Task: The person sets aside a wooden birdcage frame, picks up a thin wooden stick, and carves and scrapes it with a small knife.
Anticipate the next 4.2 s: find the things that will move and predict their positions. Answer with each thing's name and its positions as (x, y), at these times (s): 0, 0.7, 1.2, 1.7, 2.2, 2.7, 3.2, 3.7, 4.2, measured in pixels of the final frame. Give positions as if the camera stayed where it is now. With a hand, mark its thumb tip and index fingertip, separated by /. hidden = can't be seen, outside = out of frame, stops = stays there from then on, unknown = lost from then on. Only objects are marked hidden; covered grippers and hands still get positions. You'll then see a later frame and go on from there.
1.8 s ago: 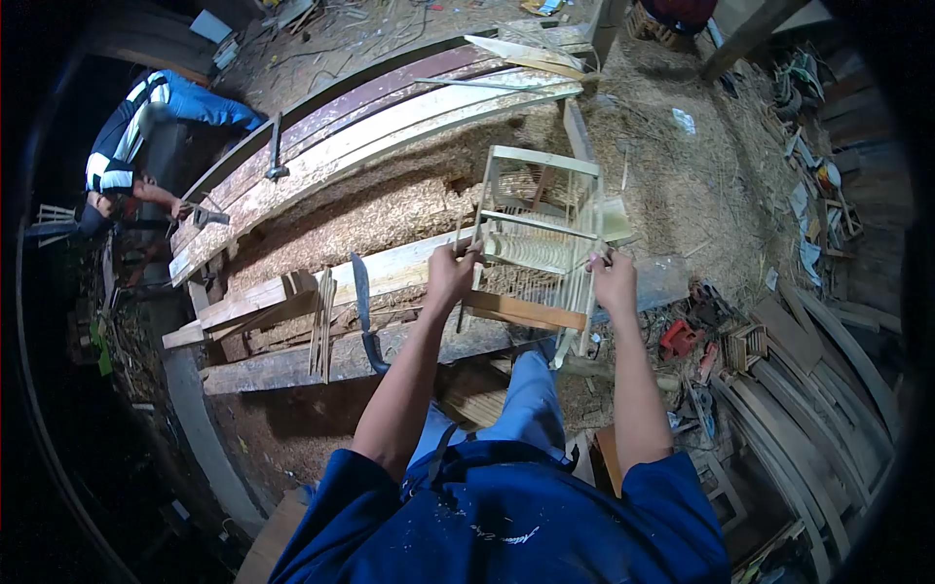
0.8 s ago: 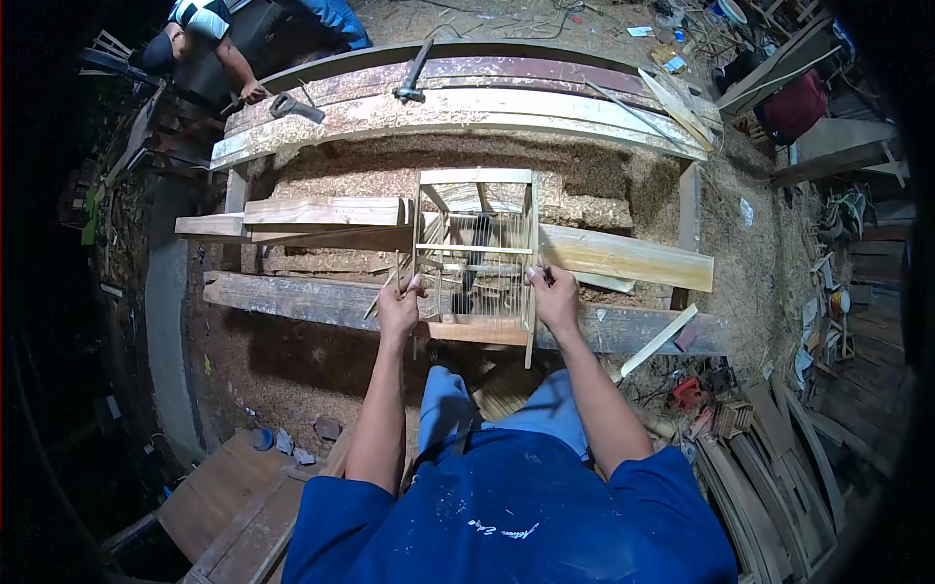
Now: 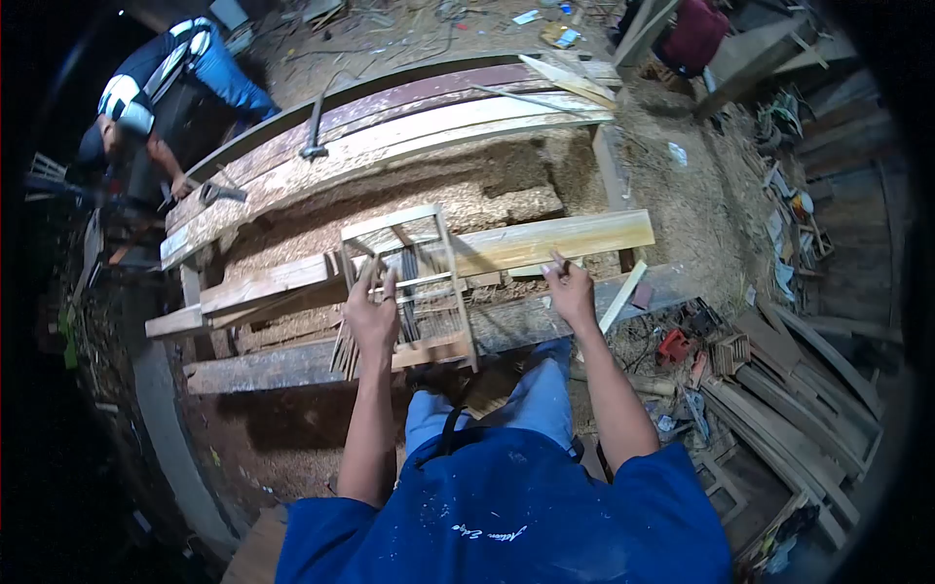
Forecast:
wooden birdcage frame: (408, 289) (392, 253) stops
thin wooden stick: (457, 277) (553, 242) (549, 271) (545, 261) (547, 226) (541, 234) (573, 239) (592, 232) (624, 215)
small knife: hidden (648, 239) (623, 238) (624, 217) (609, 186) (642, 218) (641, 245) (649, 243) (683, 189)
long yellowish wooden plank: (467, 254) (467, 254) (497, 265) (517, 238) (528, 184) (550, 167) stops
left hand: (392, 273)/(375, 263) (573, 235)/(541, 236) (553, 237)/(510, 266) (542, 230)/(502, 258) (544, 192)/(501, 217) (543, 218)/(533, 225) (585, 221)/(581, 228) (610, 207)/(602, 216) (643, 187)/(633, 197)
right hand: (546, 269)/(554, 253) (636, 238)/(656, 224) (610, 237)/(647, 236) (606, 217)/(646, 216) (597, 189)/(631, 179) (636, 221)/(646, 224) (635, 248)/(642, 253) (643, 242)/(654, 246) (681, 194)/(680, 171)

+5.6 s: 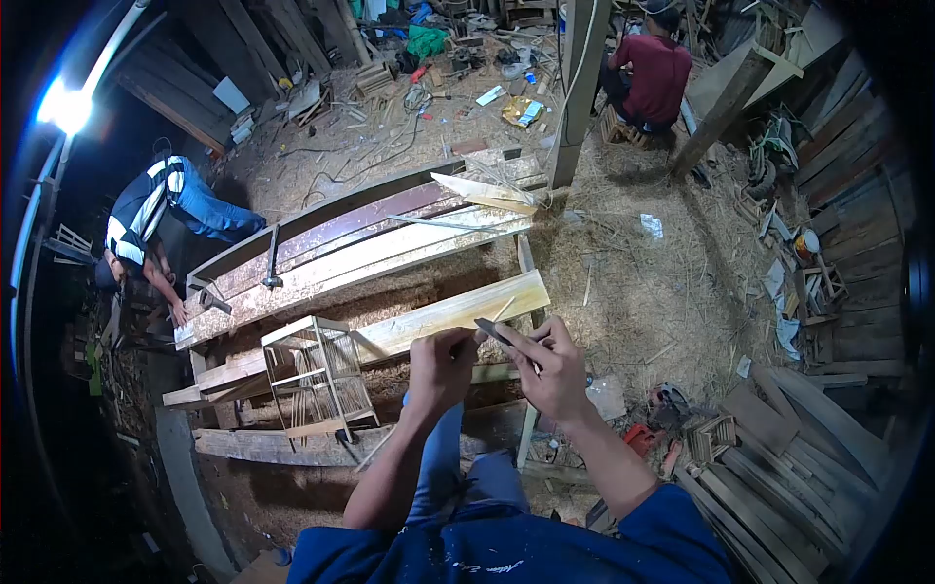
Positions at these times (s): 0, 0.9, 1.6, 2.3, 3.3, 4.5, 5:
thin wooden stick: (438, 377) (380, 300) (357, 273) (353, 275) (508, 242) (502, 324) (512, 324)
small knife: (505, 342) (440, 262) (433, 229) (423, 244) (523, 218) (513, 313) (525, 308)
left hand: (479, 335)/(473, 342) (417, 264)/(420, 276) (396, 240)/(396, 253) (397, 236)/(396, 250) (510, 237)/(509, 241) (503, 317)/(505, 318) (514, 320)/(516, 317)
right hand: (514, 355)/(500, 324) (449, 273)/(441, 247) (437, 244)/(432, 216) (430, 259)/(422, 230) (536, 226)/(528, 209) (528, 321)/(513, 305) (542, 317)/(523, 298)

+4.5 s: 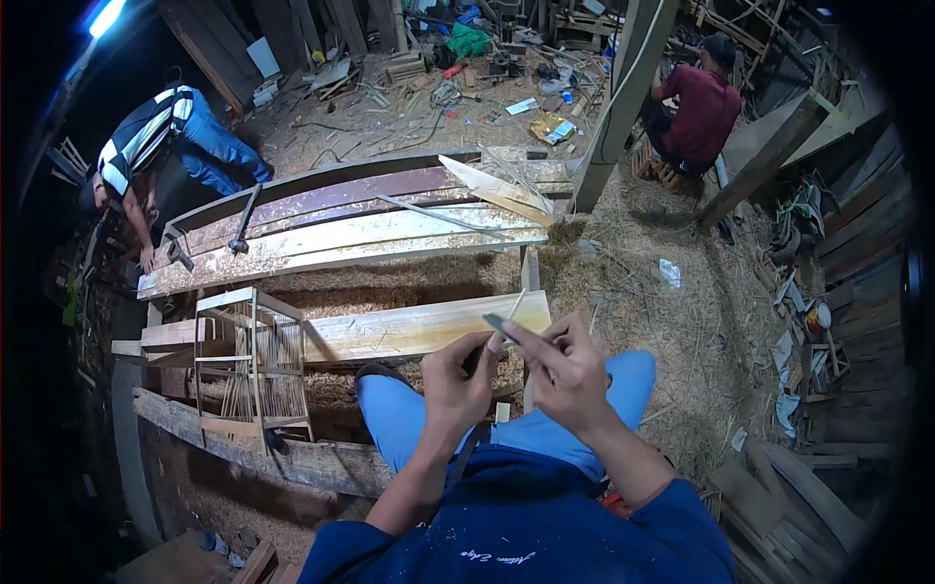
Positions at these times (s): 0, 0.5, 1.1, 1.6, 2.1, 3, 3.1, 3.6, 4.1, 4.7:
thin wooden stick: (489, 350) (506, 353) (487, 346) (482, 340) (476, 357) (473, 384) stops
small knife: (511, 336) (532, 332) (521, 314) (506, 321) (526, 307) (514, 403) (524, 391) (520, 401) stops
left hand: (495, 340)/(497, 341) (511, 347)/(515, 343) (488, 341)/(492, 333) (485, 335)/(487, 328) (482, 351)/(482, 347) (474, 382)/(482, 379) (475, 383)/(482, 381) (479, 383)/(485, 377) (471, 382)/(477, 372) (474, 386)/(482, 380)
right hand: (533, 353)/(516, 321) (554, 351)/(534, 314) (537, 344)/(510, 305) (530, 344)/(498, 306) (531, 327)/(519, 293) (497, 385)/(486, 388) (507, 369)/(496, 375) (501, 379)/(487, 387) (499, 379)/(489, 388) (493, 381)/(482, 389)

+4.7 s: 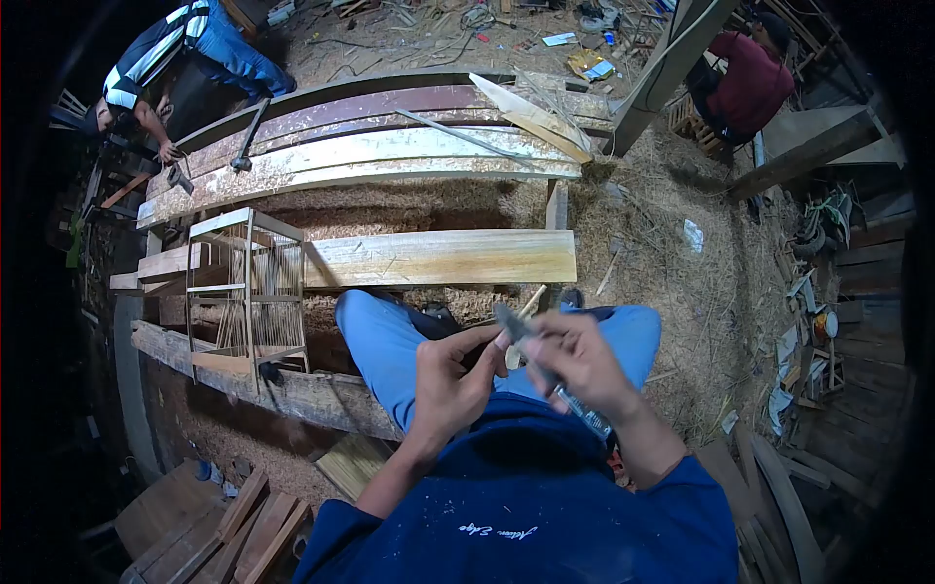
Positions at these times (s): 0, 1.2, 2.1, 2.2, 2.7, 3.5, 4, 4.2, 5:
thin wooden stick: (498, 343) (493, 348) (447, 359) (446, 350) (461, 319) (448, 267) (455, 267) (454, 263) (454, 277)
small knife: (546, 368) (553, 368) (546, 336) (548, 333) (559, 301) (540, 306) (540, 291) (532, 287) (520, 277)
left hand: (498, 341)/(507, 333) (497, 345)/(507, 343) (496, 326)/(498, 314) (497, 324)/(500, 311) (461, 303)/(454, 297) (463, 258)/(450, 251) (476, 259)/(469, 254) (474, 253)/(468, 248) (472, 265)/(465, 260)
right hand: (526, 342)/(509, 347) (535, 340)/(523, 350) (520, 294)/(523, 304) (526, 290)/(529, 304) (549, 268)/(547, 278) (540, 297)/(534, 285) (540, 296)/(542, 283) (527, 292)/(525, 272) (526, 290)/(522, 268)

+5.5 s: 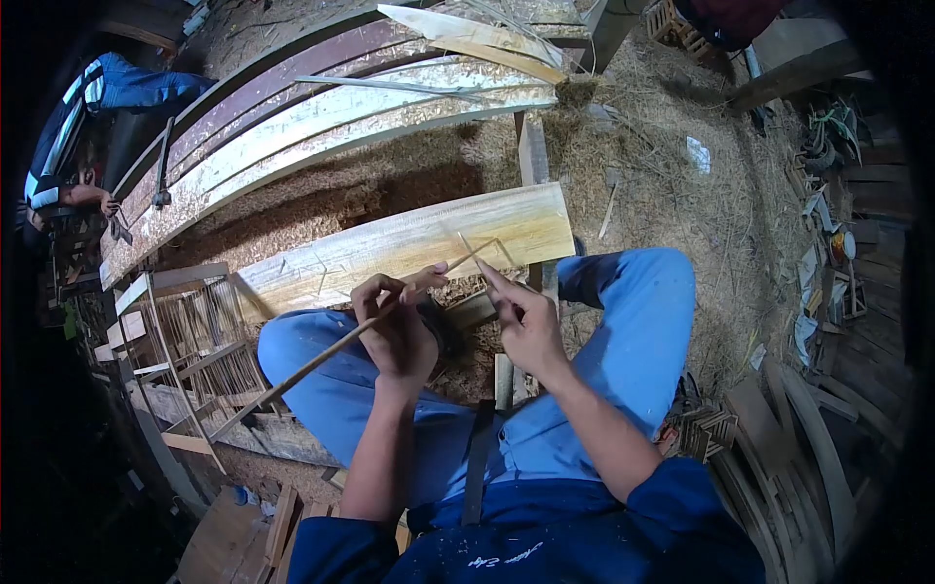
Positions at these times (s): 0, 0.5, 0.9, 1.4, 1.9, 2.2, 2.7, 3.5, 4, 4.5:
thin wooden stick: (383, 312) (385, 310) (344, 290) (304, 165) (334, 119) (337, 122) (315, 122) (279, 239) (311, 291) (362, 322)
small knife: (484, 273) (498, 275) (496, 250) (545, 126) (527, 74) (517, 47) (501, 10) (513, 167) (519, 204) (492, 283)
pale pointed wooden board: (467, 31) (467, 31) (467, 31) (467, 31) (450, 23) (448, 24) (489, 25) (456, 220) (445, 233) (456, 224)
left hand: (404, 286)/(393, 281) (406, 288)/(395, 284) (343, 274)/(341, 259) (274, 164)/(283, 152) (289, 127)/(298, 116) (292, 128)/(301, 116) (269, 133)/(278, 117) (226, 260)/(231, 234) (300, 282)/(302, 251) (392, 291)/(383, 270)
right hand: (496, 297)/(485, 265) (509, 286)/(502, 260) (499, 273)/(510, 241) (528, 118)/(546, 135) (515, 46)/(516, 29) (512, 45)/(516, 29) (508, 24)/(513, 13) (513, 185)/(516, 181) (512, 215)/(517, 191) (487, 304)/(485, 272)

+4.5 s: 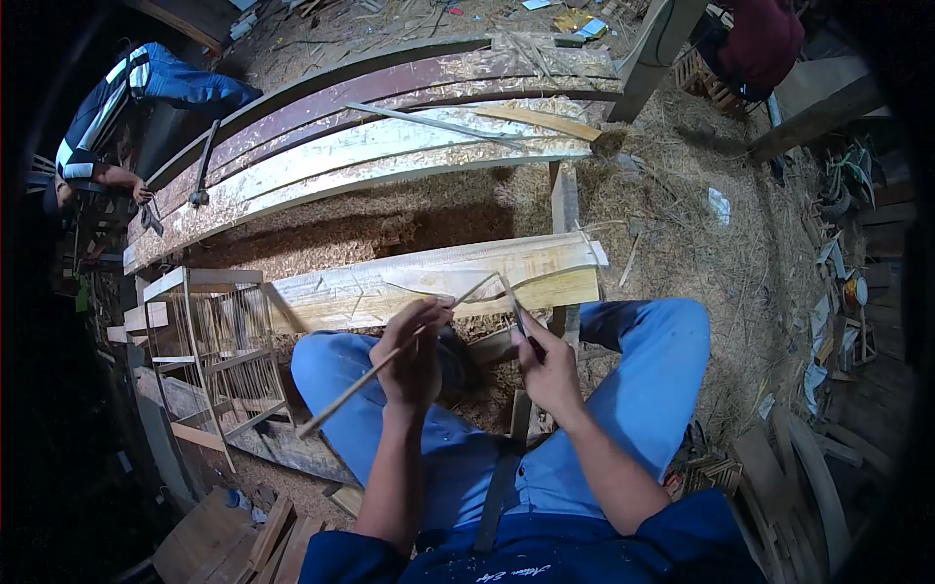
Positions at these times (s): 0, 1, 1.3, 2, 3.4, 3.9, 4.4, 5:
thin wooden stick: (405, 345) (402, 328) (404, 330) (403, 330) (403, 334) (392, 328) (400, 333) (401, 322)
small knife: (522, 321) (511, 309) (517, 298) (519, 300) (499, 307) (507, 302) (513, 310) (505, 312)
right hand: (516, 340)/(517, 311) (514, 327)/(504, 293) (519, 317)/(513, 288) (515, 322)/(508, 291) (513, 331)/(501, 297) (511, 332)/(511, 298) (512, 337)/(508, 310) (510, 339)/(504, 307)

